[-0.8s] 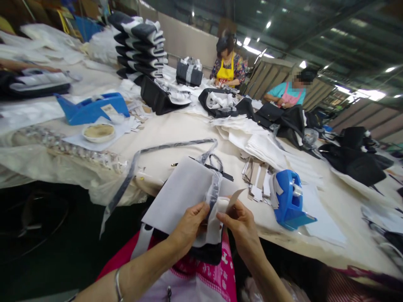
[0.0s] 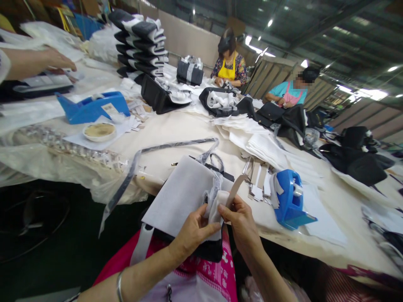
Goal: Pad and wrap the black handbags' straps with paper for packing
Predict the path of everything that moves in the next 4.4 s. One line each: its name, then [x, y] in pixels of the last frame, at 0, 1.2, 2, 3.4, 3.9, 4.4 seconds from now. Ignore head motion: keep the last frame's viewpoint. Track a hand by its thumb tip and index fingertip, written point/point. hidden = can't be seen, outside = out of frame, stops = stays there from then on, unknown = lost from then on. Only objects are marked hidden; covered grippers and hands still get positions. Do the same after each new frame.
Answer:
folded white padding paper: [218, 208] [210, 211] [211, 212] [208, 230] [206, 230] [213, 217]
cardboard paper strip: [234, 190] [218, 211] [221, 218] [204, 212] [206, 216] [213, 215]
left hand: [221, 221]/[221, 211] [214, 213]/[209, 209] [214, 212]/[216, 222] [215, 212]/[214, 220] [214, 216]/[216, 215] [218, 219]/[212, 215]
right hand: [218, 206]/[219, 200] [218, 211]/[221, 218] [239, 241]/[224, 216] [205, 204]/[206, 210] [211, 220]/[205, 219] [244, 207]/[234, 195]

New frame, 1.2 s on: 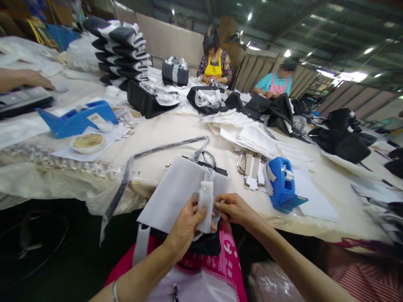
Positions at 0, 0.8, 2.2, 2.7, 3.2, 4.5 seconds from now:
folded white padding paper: [205, 206] [207, 206] [205, 223] [203, 223] [209, 210] [217, 209]
cardboard paper strip: [214, 204] [217, 210] [200, 207] [202, 210] [208, 209] [216, 210]
left hand: [209, 206]/[206, 204] [209, 205]/[213, 215] [209, 205]/[210, 213] [209, 209]/[212, 208] [213, 211]/[208, 209] [221, 214]/[208, 205]
right hand: [213, 204]/[217, 211] [235, 229]/[219, 208] [201, 200]/[202, 205] [206, 213]/[201, 213] [235, 197]/[225, 187] [306, 210]/[304, 216]

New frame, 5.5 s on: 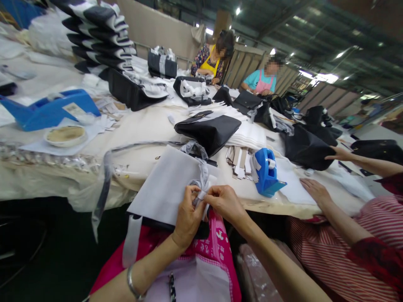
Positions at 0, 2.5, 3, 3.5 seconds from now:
left hand: [206, 198]/[201, 192] [183, 112]/[176, 123] [186, 122]/[182, 130] [193, 118]/[189, 119]

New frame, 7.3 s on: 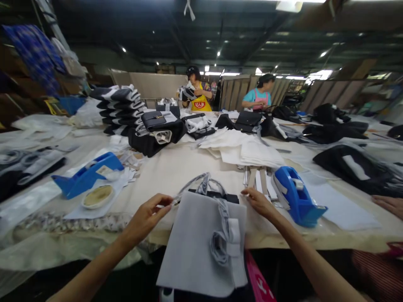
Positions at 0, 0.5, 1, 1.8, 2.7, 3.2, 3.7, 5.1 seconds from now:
black handbag covered with white paper: [203, 242] [205, 249] [224, 256] [225, 255] [234, 276] stops
folded white padding paper: [234, 237] [235, 248] [255, 250] [281, 284] stops
cardboard paper strip: [234, 249] [234, 246] [254, 247] stops
long plastic-wrapped bag strap: [178, 197] [178, 197] [178, 197] [169, 209] [151, 141] [150, 130] [157, 166] [211, 186]
left hand: [171, 207]/[173, 203] [185, 227]/[182, 213] [198, 239]/[195, 224] [175, 219]/[174, 208] [149, 156]/[135, 149] [122, 130]/[116, 123] [146, 182]/[156, 180] [211, 205]/[216, 215]
right hand: [248, 197]/[241, 195] [237, 220]/[241, 204] [245, 216]/[243, 206] [213, 247]/[197, 220] [221, 173]/[212, 166] [206, 158]/[201, 157] [218, 155]/[208, 148] [212, 175]/[209, 177]

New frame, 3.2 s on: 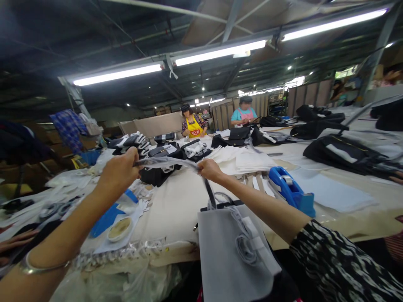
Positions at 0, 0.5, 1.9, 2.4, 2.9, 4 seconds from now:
long plastic-wrapped bag strap: [157, 161] [166, 187] [209, 193] [202, 202] [204, 210] [198, 196]
left hand: [142, 165]/[138, 161] [159, 194]/[166, 194] [209, 206]/[216, 216] [205, 201]/[211, 210] [208, 224]/[211, 222] [196, 190]/[198, 187]
right hand: [202, 173]/[198, 173] [211, 169]/[203, 166] [206, 184]/[204, 185] [199, 200]/[197, 203] unknown

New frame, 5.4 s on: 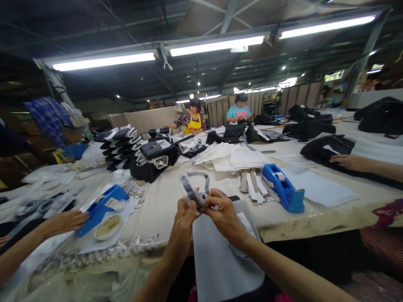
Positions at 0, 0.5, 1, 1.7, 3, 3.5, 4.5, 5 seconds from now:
long plastic-wrapped bag strap: [194, 193] [196, 195] [197, 199] [199, 208] [199, 207] [200, 206] [203, 203] [206, 205]
left hand: [193, 200]/[196, 191] [201, 206]/[200, 195] [203, 215]/[205, 207] [196, 211]/[203, 210] [195, 206]/[202, 213] [195, 206]/[201, 214] [196, 203]/[205, 206] unknown
right hand: [202, 208]/[203, 214] [204, 220]/[200, 215] [202, 231]/[203, 231] [203, 236]/[202, 245] [205, 229]/[207, 235] [201, 225]/[202, 230] [207, 229]/[208, 233] [207, 234]/[201, 227]

